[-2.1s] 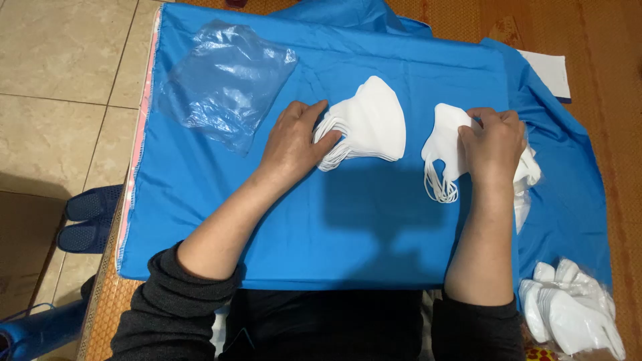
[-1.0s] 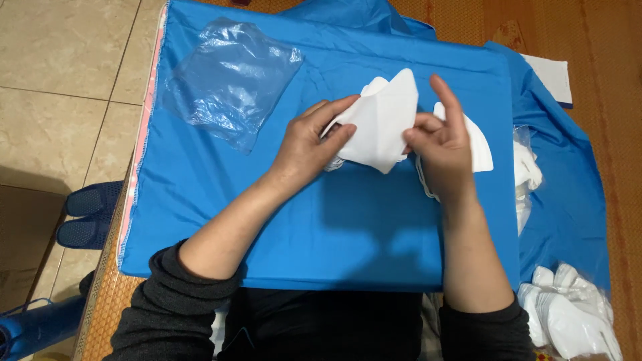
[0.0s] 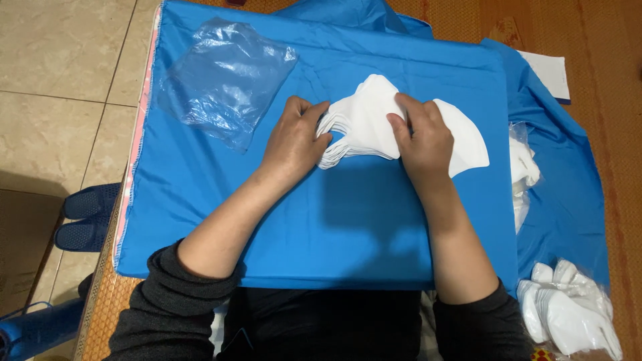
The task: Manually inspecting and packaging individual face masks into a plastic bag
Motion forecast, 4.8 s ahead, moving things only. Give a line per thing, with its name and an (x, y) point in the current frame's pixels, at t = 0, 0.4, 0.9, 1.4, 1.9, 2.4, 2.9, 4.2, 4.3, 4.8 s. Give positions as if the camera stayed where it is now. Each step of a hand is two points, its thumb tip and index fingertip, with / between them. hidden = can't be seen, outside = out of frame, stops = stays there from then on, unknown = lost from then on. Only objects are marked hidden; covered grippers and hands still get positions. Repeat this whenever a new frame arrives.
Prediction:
white folded face mask: (463, 138) (463, 138) (445, 134) (445, 135) (448, 131) (421, 129) (377, 115) stops
white folded face mask: hidden hidden hidden hidden hidden hidden (466, 144) (447, 140) stops
left hand: (325, 134)/(324, 104) (333, 131)/(321, 104) (333, 131)/(322, 102) (333, 130)/(321, 102) (338, 128)/(327, 94) (364, 158)/(359, 86) (328, 120)/(337, 92) (335, 121)/(329, 93) stops
right hand: (392, 113)/(400, 99) (458, 122)/(475, 99) (460, 128)/(471, 110) (458, 129)/(472, 120) (468, 122)/(478, 99) (451, 128)/(463, 108) (409, 112)/(409, 98) (462, 135)/(478, 119) (462, 135)/(474, 119) (464, 133)/(472, 109)

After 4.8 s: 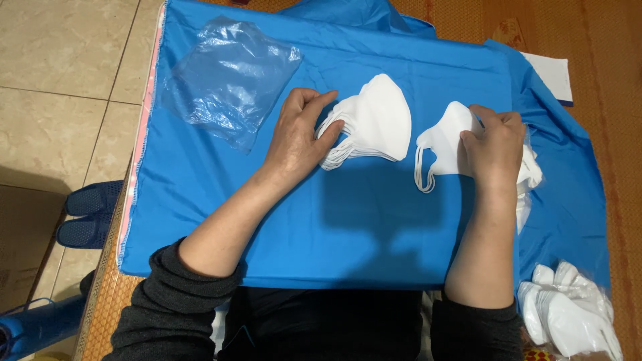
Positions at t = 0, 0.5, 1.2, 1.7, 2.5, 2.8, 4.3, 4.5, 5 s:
white folded face mask: (451, 139) (449, 159) (379, 146) (395, 112) (380, 119) (380, 119) (380, 119) (380, 119) hidden
white folded face mask: hidden (434, 172) (434, 172) (434, 172) (434, 172) (434, 172) (439, 184) (404, 169) (386, 127)
left hand: (340, 122)/(335, 94) (350, 125)/(345, 91) (360, 136)/(368, 133) (348, 129)/(352, 106) (333, 131)/(334, 100) (336, 129)/(337, 98) (364, 145)/(362, 109) (375, 167)/(376, 112) (343, 120)/(354, 101)
right hand: (468, 134)/(476, 110) (469, 127)/(477, 122) (405, 148)/(411, 115) (413, 127)/(430, 91) (430, 123)/(442, 99) (447, 142)/(469, 113) (451, 159)/(449, 152) (432, 146)/(437, 135) (423, 112)/(425, 106)

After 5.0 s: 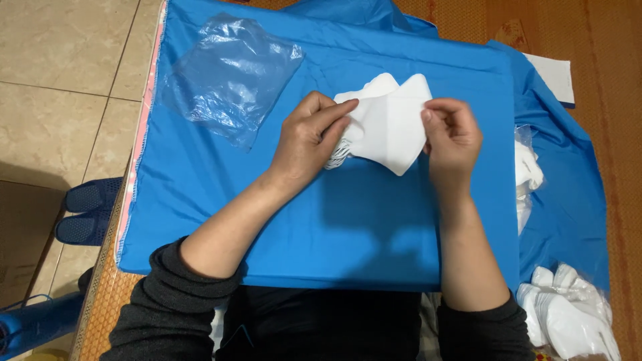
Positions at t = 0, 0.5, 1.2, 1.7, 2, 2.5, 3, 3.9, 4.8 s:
stack of white face masks: (376, 87) (376, 87) (367, 134) (376, 133) (376, 133) (414, 113) (398, 118) (391, 117) (388, 118)
white folded face mask: (391, 124) (378, 120) hidden hidden hidden hidden hidden hidden hidden
left hand: (346, 118)/(357, 99) (342, 118)/(338, 82) (373, 124)/(342, 107) (367, 130)/(350, 103) (366, 134)/(358, 105) (393, 124)/(412, 71) (388, 135)/(389, 86) (397, 141)/(376, 81) (393, 137)/(377, 102)
right hand: (426, 111)/(428, 105) (401, 119)/(405, 97) (384, 128)/(391, 101) (387, 131)/(399, 98) (387, 134)/(402, 100) (405, 133)/(433, 93) (389, 137)/(412, 103) (388, 149)/(430, 90) (377, 144)/(412, 92)

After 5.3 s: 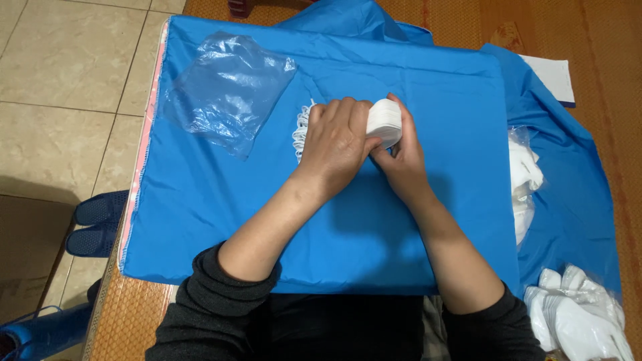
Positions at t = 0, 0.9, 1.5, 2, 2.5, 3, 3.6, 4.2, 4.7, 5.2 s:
stack of white face masks: (379, 123) (357, 141) (358, 142) (353, 151) (350, 150) (340, 151) (340, 149) (348, 144) (342, 144) (333, 131)
clear plastic bag: (230, 91) (230, 91) (235, 90) (324, 84) (341, 83) (346, 80) (348, 75) (348, 80) (346, 80) (338, 79)
left hand: (383, 141)/(369, 111) (326, 174)/(312, 142) (209, 113)/(211, 76) (307, 110)/(309, 109) (317, 120)/(321, 115) (316, 101)/(312, 101) (313, 101)/(308, 101) (334, 119)/(300, 87) (335, 121)/(331, 118) (330, 107)/(330, 119)
right hand: (372, 143)/(395, 96) (377, 147)/(388, 105) (376, 144)/(381, 104) (373, 154)/(378, 107) (368, 151)/(372, 112) (358, 153)/(351, 124) (358, 148)/(343, 133) (366, 142)/(363, 123) (365, 175)/(344, 123) (363, 135)/(332, 106)

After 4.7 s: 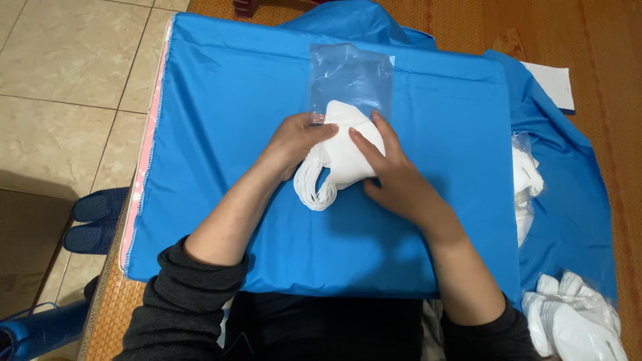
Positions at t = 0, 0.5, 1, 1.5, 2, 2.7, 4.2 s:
stack of white face masks: (346, 148) (338, 136) (352, 117) (351, 82) (350, 72) (349, 75) (344, 82)
clear plastic bag: (351, 85) (344, 84) (353, 84) (346, 82) (345, 78) (346, 84) (338, 92)
left hand: (340, 125)/(335, 122) (335, 112)/(334, 124) (320, 119)/(329, 121) (325, 134)/(338, 128) (326, 136)/(306, 92) (295, 114)/(301, 81) (315, 123)/(306, 77)
right hand: (369, 180)/(349, 128) (368, 140)/(337, 111) (364, 130)/(333, 108) (360, 107)/(336, 62) (355, 105)/(330, 53) (350, 130)/(351, 88) (336, 124)/(334, 98)

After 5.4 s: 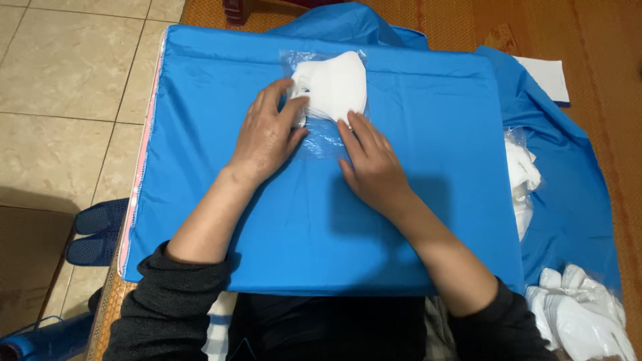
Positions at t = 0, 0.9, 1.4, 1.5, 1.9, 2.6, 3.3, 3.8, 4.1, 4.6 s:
stack of white face masks: (332, 88) (333, 88) (335, 103) (351, 110) (459, 135) hidden hidden hidden hidden hidden
clear plastic bag: (325, 100) (329, 89) (332, 104) (348, 111) (454, 132) hidden hidden hidden hidden hidden
plastic pack of white masks: hidden hidden hidden hidden (484, 329) (484, 329) (488, 331) (554, 323) outside (404, 126)
left hand: (303, 131)/(305, 101) (306, 111)/(301, 105) (325, 118)/(324, 110) (338, 130)/(336, 121) (361, 158)/(361, 127) (351, 147)/(357, 128) (354, 148)/(361, 132) (355, 150)/(361, 135) (351, 151)/(358, 136) (346, 111)/(353, 93)
right hand: (341, 158)/(339, 123) (363, 115)/(365, 114) (372, 122)/(385, 93) (392, 128)/(413, 95) (465, 167)/(490, 133) (545, 205)/(571, 189) (480, 313)/(508, 302) (535, 319)/(572, 325) (638, 236)/outside (414, 126)/(413, 111)

